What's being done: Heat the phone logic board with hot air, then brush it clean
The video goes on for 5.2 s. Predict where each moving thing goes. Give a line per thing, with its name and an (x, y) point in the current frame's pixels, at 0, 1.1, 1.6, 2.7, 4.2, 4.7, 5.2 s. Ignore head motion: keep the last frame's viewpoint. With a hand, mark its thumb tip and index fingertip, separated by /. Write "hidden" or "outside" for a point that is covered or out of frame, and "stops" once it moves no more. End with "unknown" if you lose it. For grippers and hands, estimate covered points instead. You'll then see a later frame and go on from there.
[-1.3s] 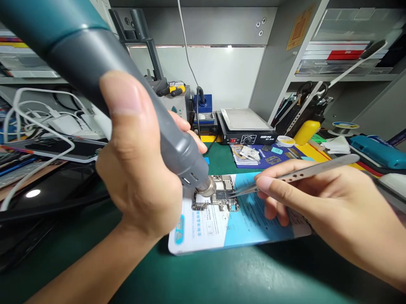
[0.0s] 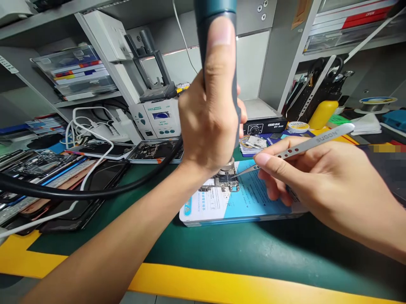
grey and teal hot air gun handpiece: (213, 25) (212, 28) (203, 29) (203, 26) (194, 30) (196, 38) (190, 30)
left hand: (229, 6)/(240, 99) (214, 29)/(236, 112) (213, 18)/(233, 104) (190, 29)/(234, 99) outside/(227, 101) (209, 33)/(226, 99) outside/(222, 107)
right hand: (235, 156)/(271, 185) (238, 159)/(275, 198) (236, 159)/(273, 201) (231, 152)/(277, 206) (235, 151)/(271, 206) (245, 161)/(273, 210) (242, 162)/(272, 207)

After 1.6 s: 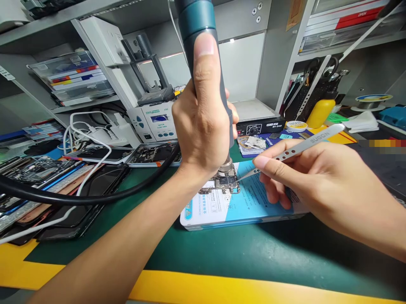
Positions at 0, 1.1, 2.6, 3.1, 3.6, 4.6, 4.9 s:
grey and teal hot air gun handpiece: (200, 34) (199, 30) (191, 35) (193, 43) (187, 35) (189, 37) (185, 40)
left hand: (209, 23)/(231, 106) (186, 34)/(232, 102) (200, 1)/(225, 103) (206, 37)/(224, 102) outside/(221, 109) outside/(224, 106) outside/(223, 109)
right hand: (236, 161)/(274, 203) (231, 155)/(279, 208) (235, 154)/(273, 208) (245, 163)/(275, 211) (242, 164)/(274, 209) (238, 161)/(276, 211) (240, 158)/(277, 215)

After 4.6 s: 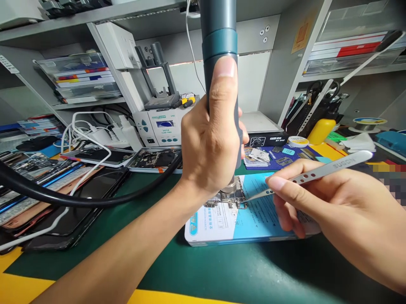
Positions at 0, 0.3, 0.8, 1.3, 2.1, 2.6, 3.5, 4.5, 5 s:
grey and teal hot air gun handpiece: (219, 59) (216, 62) (220, 60) (218, 57) (219, 47) (230, 52) (230, 60) (239, 57) (237, 61)
left hand: (247, 28)/(242, 124) (239, 24)/(240, 126) (243, 36)/(242, 123) (230, 43)/(241, 117) (212, 47)/(245, 118) (262, 17)/(249, 124) (247, 57)/(250, 122) (255, 59)/(256, 125) (267, 30)/(254, 124)

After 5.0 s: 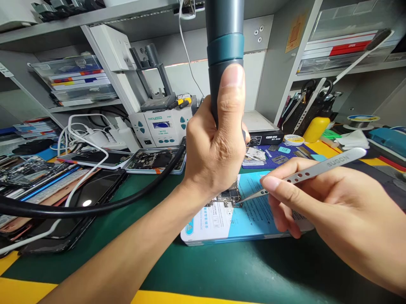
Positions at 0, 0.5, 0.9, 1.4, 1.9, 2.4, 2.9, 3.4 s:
grey and teal hot air gun handpiece: (225, 64) (221, 67) (219, 63) (224, 57) (212, 60) (236, 47) (212, 63) (213, 63)
metal tweezers: (297, 177) (298, 178) (297, 177) (298, 178) (301, 171) (303, 160) (297, 157) (296, 165)
left hand: (249, 34)/(245, 124) (241, 28)/(240, 124) (222, 56)/(240, 127) (255, 17)/(247, 122) (232, 37)/(236, 112) outside/(254, 107) (197, 3)/(237, 116) outside/(239, 117)
right hand: (250, 180)/(283, 236) (251, 176)/(279, 235) (249, 179)/(280, 235) (245, 179)/(282, 237) (253, 166)/(285, 224) (266, 151)/(279, 189) (263, 148)/(281, 189) (261, 157)/(268, 192)

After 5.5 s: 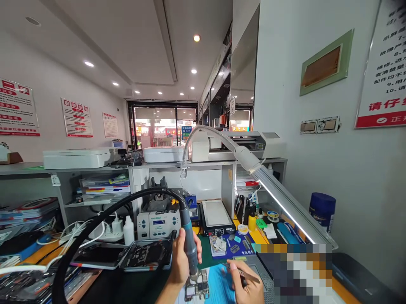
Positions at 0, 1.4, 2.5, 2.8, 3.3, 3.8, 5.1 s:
grey and teal hot air gun handpiece: (188, 236) (189, 231) (186, 228) stops
metal tweezers: (237, 272) (220, 265) (220, 263) (218, 263) (220, 263) (218, 264) (217, 267)
left hand: (192, 226)/(197, 223) (182, 226)/(199, 244) (182, 225)/(196, 244) stops
right hand: (231, 260)/(226, 264) (208, 269)/(207, 266) (204, 266)/(211, 276) (200, 267)/(210, 278) (200, 267)/(210, 278) (200, 268)/(211, 277) (198, 274)/(208, 282)

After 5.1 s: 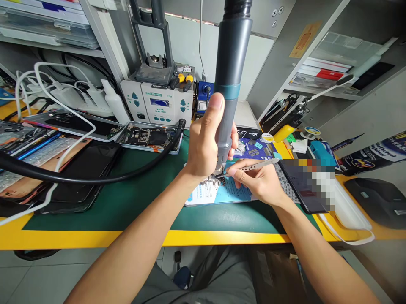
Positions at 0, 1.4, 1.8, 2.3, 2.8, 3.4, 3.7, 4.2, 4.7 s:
left hand: (218, 73)/(235, 140) (213, 79)/(229, 136) (223, 85)/(234, 137) (221, 86)/(235, 139) (230, 84)/(238, 141) (216, 72)/(235, 136) (214, 74)/(232, 135) (219, 78)/(234, 138) (225, 83)/(237, 138)

